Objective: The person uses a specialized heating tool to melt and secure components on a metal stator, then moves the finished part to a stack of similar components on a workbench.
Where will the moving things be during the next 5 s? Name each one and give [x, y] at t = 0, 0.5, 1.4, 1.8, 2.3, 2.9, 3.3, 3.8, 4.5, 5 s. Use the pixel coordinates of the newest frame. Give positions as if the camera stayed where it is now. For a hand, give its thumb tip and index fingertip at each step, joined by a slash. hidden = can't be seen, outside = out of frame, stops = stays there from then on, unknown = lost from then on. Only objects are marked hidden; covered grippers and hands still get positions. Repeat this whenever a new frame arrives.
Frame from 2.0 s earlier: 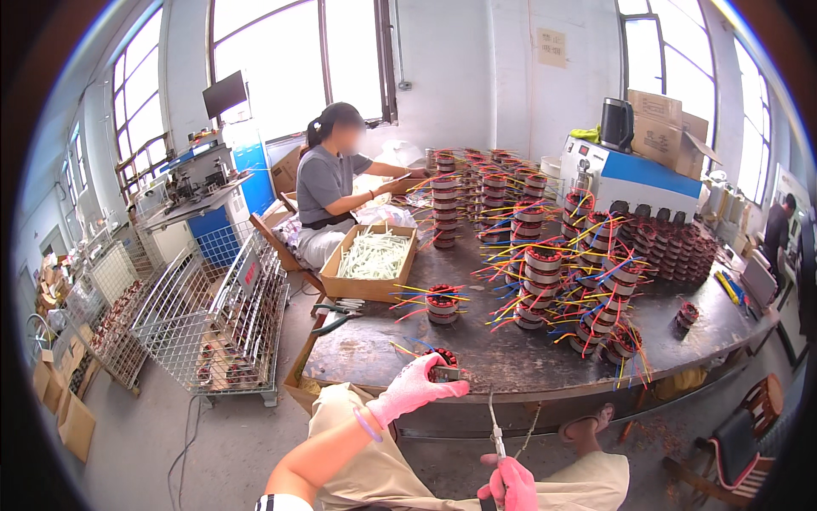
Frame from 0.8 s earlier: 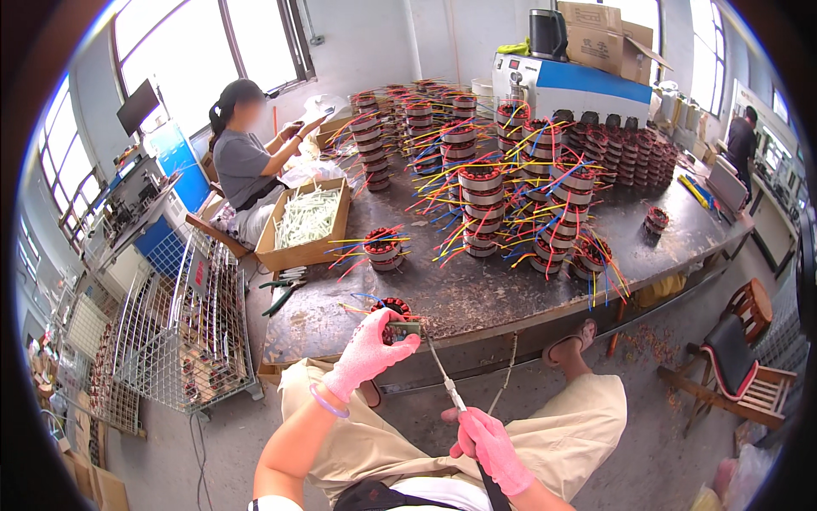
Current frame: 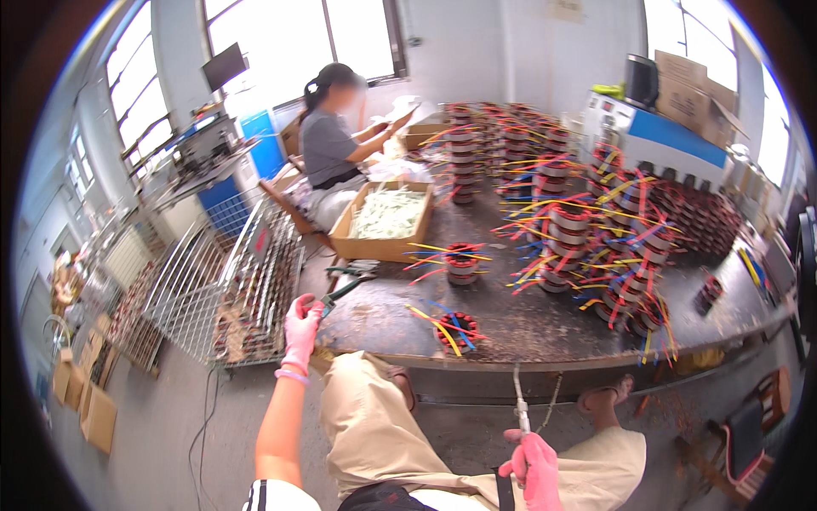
green lighter: [324, 308] [339, 330] stops
gas torch with black handle: [523, 422] [526, 420] [508, 413] [503, 412] stops
left hand: [324, 302]/[318, 295] [332, 324]/[319, 318] [442, 363]/[474, 322] [437, 365]/[471, 320] stops
right hand: [531, 435]/[508, 437] [532, 432]/[510, 435] [511, 424]/[495, 428] [507, 425]/[490, 428] stops

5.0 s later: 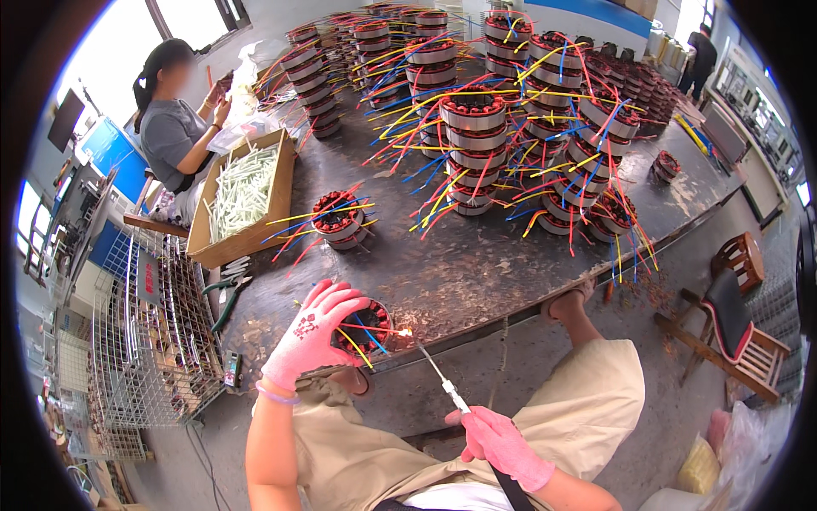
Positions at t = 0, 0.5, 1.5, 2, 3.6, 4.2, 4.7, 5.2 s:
gas torch with black handle: [457, 399] [456, 399] [454, 397] [454, 397] [458, 402] [457, 400] [457, 399] [489, 394]
left hand: [357, 366]/[366, 302] [356, 365]/[366, 301] [353, 365]/[366, 301] [354, 364]/[366, 302] [354, 340]/[357, 295] [355, 340]/[358, 297] unknown
right hand: [464, 416]/[447, 420] [466, 418]/[447, 421] [464, 416]/[446, 420] [464, 416]/[445, 421] [474, 418]/[451, 427] [472, 416]/[448, 426] [472, 415]/[449, 425] [500, 412]/[479, 417]

